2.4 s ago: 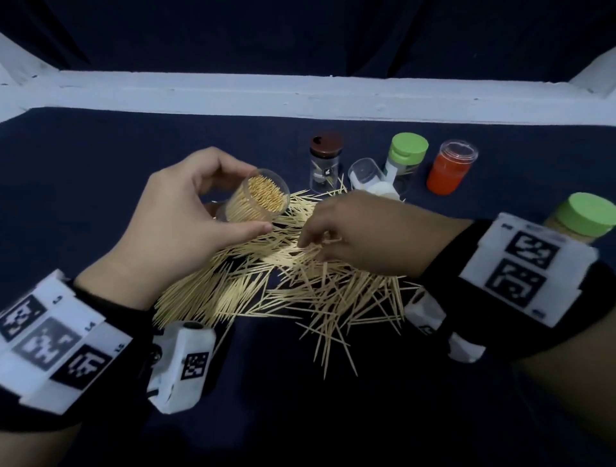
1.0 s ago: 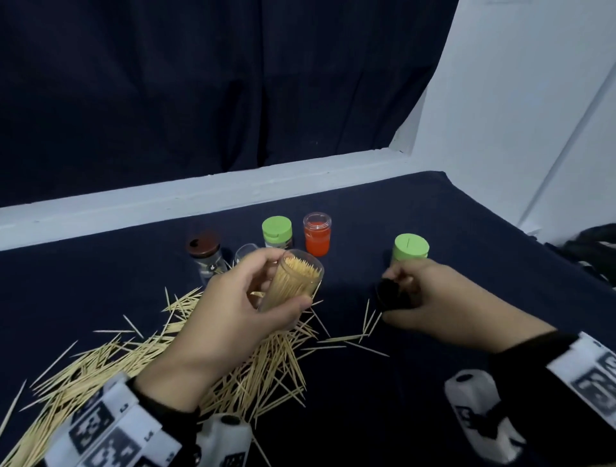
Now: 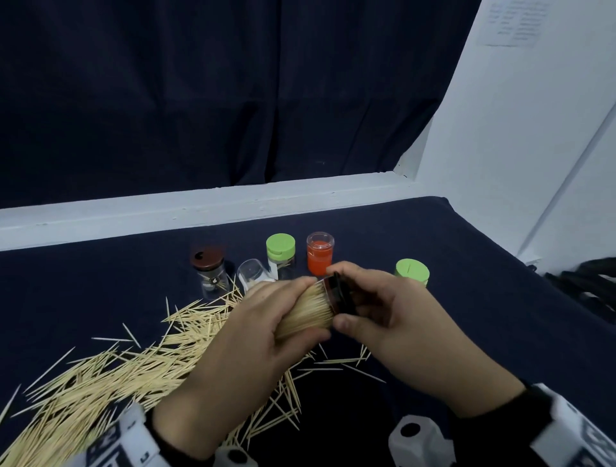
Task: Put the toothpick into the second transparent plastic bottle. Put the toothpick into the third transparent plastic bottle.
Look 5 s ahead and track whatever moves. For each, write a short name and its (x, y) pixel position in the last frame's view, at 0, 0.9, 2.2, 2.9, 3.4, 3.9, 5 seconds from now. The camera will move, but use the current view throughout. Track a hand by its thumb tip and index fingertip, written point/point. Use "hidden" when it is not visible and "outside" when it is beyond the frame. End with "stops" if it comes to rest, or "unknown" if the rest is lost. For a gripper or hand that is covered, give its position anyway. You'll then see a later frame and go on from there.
clear bottle full of toothpicks: (306, 310) (427, 321) stops
black bottle lid: (339, 294) (442, 299) (438, 303) stops
clear plastic bottle with label: (214, 279) (214, 279) (213, 277) (272, 283) (280, 291) (252, 288) (85, 354)
brown bottle lid: (207, 258) (207, 258) (209, 255) (305, 280) (393, 314) hidden hidden
left hand: (334, 335)/(331, 282) (370, 348)/(365, 294) (226, 279)/(205, 261) (284, 308)/(291, 263) (281, 316)/(292, 277) (256, 312)/(262, 271) (123, 376)/(104, 333)
right hand: (326, 318)/(313, 268) (426, 322)/(436, 291) (342, 432)/(330, 352) (280, 301)/(302, 236) (372, 330)/(362, 281) (407, 378)/(398, 355) (247, 359)/(301, 375)

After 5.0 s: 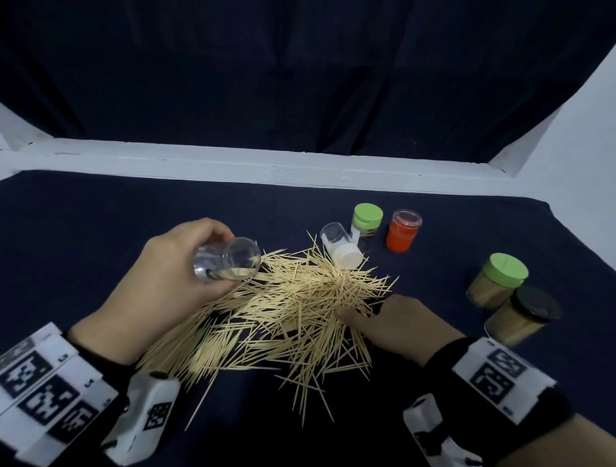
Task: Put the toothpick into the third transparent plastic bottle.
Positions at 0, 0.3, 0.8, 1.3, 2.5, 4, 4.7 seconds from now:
clear plastic bottle with label: (227, 261) (231, 262) (227, 270) (228, 271) (234, 274) (265, 258) (271, 252)
bunch of toothpicks: hidden hidden hidden hidden (337, 305) (306, 253) (285, 250)
left hand: (242, 290)/(237, 250) (244, 290)/(239, 251) (245, 296)/(232, 260) (247, 296)/(231, 260) (250, 301)/(237, 264) (279, 284)/(269, 248) (289, 276)/(270, 246)
right hand: (334, 307)/(377, 336) (305, 314)/(364, 302) (301, 331)/(349, 324) (329, 316)/(362, 313) (323, 314)/(353, 322) (310, 266)/(316, 259) (290, 243)/(287, 231)

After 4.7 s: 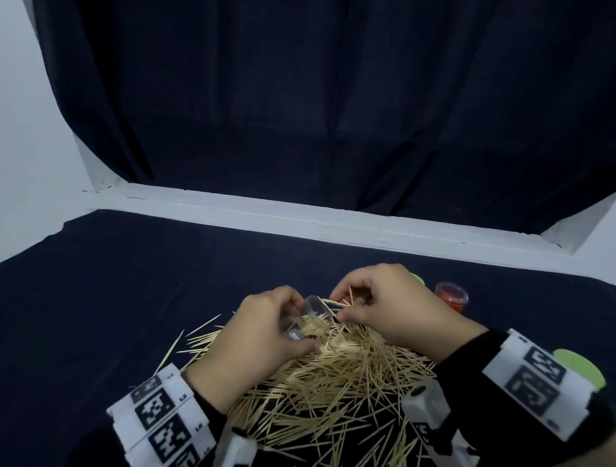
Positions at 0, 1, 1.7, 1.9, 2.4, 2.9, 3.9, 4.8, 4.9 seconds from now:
clear plastic bottle with label: (308, 321) (307, 316) (292, 305) (228, 300) (120, 350) (125, 357) (130, 358) (246, 336) (248, 333)
bunch of toothpicks: (323, 324) (312, 323) (299, 312) (235, 309) (130, 357) (135, 364) (138, 364) hidden hidden
bunch of toothpicks: hidden hidden hidden (221, 414) (169, 424) (179, 405) (197, 359) (264, 343) (265, 340)
left hand: (324, 349)/(308, 314) (325, 347)/(310, 305) (310, 330)/(299, 292) (247, 331)/(230, 288) (146, 372)/(116, 340) (148, 376)/(119, 349) (152, 375)/(124, 345) (261, 347)/(256, 319) (261, 349)/(257, 320)
right hand: (329, 316)/(327, 303) (319, 290)/(314, 289) (309, 305)/(306, 295) (307, 308)/(303, 289) outside/(166, 385) (205, 413)/(163, 367) (228, 351)/(219, 347) (280, 306)/(253, 299) (288, 308)/(231, 285)

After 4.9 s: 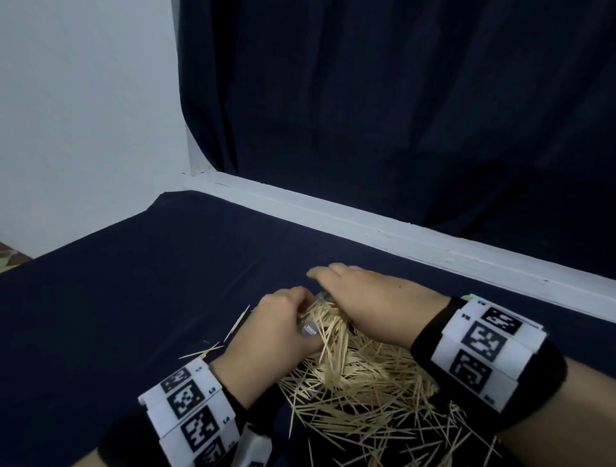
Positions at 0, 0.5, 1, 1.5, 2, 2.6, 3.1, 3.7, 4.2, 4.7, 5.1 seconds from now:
clear plastic bottle with label: (312, 318) (322, 315) (328, 302) (325, 293) (332, 291) (330, 291) (250, 288) (251, 291) (254, 294) (257, 297) (262, 299)
bunch of toothpicks: (330, 325) (335, 309) (334, 300) (330, 295) (332, 295) (335, 294) (259, 292) (253, 294) (258, 296) (261, 300) (265, 303)
left hand: (322, 334)/(321, 308) (344, 336)/(329, 299) (345, 325)/(334, 287) (332, 313)/(332, 274) (331, 313)/(340, 274) (327, 313)/(335, 271) (254, 307)/(258, 273) (248, 310)/(252, 275) (251, 311)/(257, 276) (256, 312)/(261, 280) (261, 314)/(266, 283)
right hand: (352, 303)/(304, 271) (346, 295)/(334, 294) (345, 279)/(344, 258) (348, 290)/(346, 287) (342, 314)/(325, 289) (341, 306)/(330, 297) (358, 336)/(358, 288) (301, 320)/(267, 308) (321, 351)/(324, 292) (314, 374)/(322, 315) (319, 371)/(327, 339)

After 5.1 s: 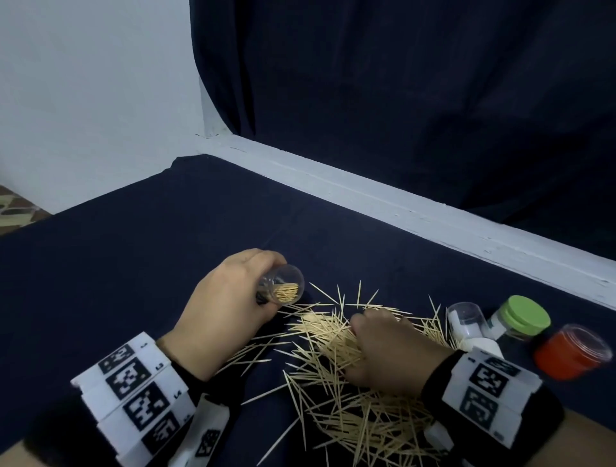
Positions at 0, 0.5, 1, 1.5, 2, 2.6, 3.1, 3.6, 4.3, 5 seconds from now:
clear plastic bottle with label: (281, 286) (284, 290) (293, 293) (307, 307) (314, 306) (323, 308) (322, 306) (320, 283) (318, 284) (315, 285)
bunch of toothpicks: (285, 293) (288, 296) (299, 298) hidden hidden hidden hidden hidden hidden hidden
bunch of toothpicks: (345, 345) (343, 342) (353, 304) (326, 308) (338, 305) (332, 309) (325, 312) (324, 285) (320, 287) (320, 291)
left hand: (278, 302)/(287, 267) (280, 306)/(290, 271) (294, 308)/(304, 271) (317, 325)/(334, 282) (333, 322)/(333, 276) (340, 330)/(348, 287) (332, 329)/(342, 286) (327, 301)/(331, 259) (311, 304)/(325, 257) (305, 309)/(321, 265)
right hand: (341, 369)/(350, 332) (350, 362)/(350, 337) (368, 319)/(370, 306) (346, 289)/(338, 282) (350, 335)/(324, 250) (341, 297)/(338, 300) (334, 311)/(328, 304) (329, 294)/(315, 290) (340, 296)/(327, 282) (401, 311)/(395, 274)

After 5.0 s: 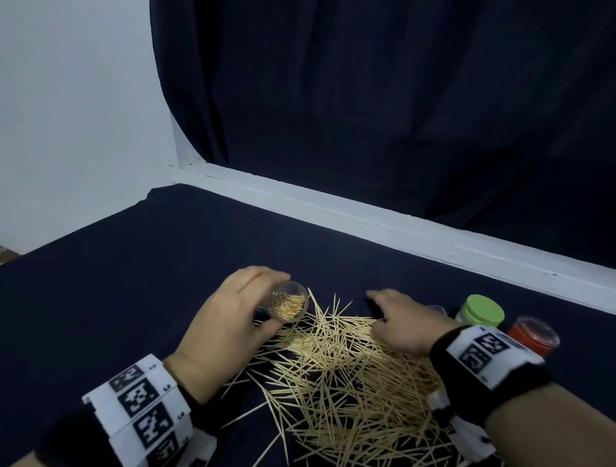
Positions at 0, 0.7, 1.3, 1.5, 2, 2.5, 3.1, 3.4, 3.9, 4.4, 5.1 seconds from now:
clear plastic bottle with label: (286, 302) (286, 305) (283, 307) (286, 308) (292, 323) (301, 320) (298, 315) (297, 314) (302, 323) (304, 315) (295, 306)
bunch of toothpicks: hidden (336, 346) (342, 310) (339, 300) (303, 319) (309, 316) (307, 314) (307, 310) (303, 328) (305, 319) (296, 310)
left hand: (278, 326)/(290, 283) (278, 329)/(290, 284) (283, 323)/(288, 285) (291, 325)/(292, 289) (306, 341)/(311, 295) (320, 344)/(314, 299) (319, 341)/(310, 293) (317, 334)/(309, 291) (321, 346)/(319, 297) (307, 332)/(312, 288) (301, 321)/(303, 279)
right hand: (371, 320)/(365, 286) (330, 366)/(341, 339) (348, 322)/(353, 316) (354, 303)/(355, 304) (314, 305)/(299, 291) (313, 306)/(298, 297) (313, 288)/(288, 227) (315, 286)/(311, 247) (308, 322)/(303, 324) (313, 319)/(309, 321) (301, 313)/(296, 307)

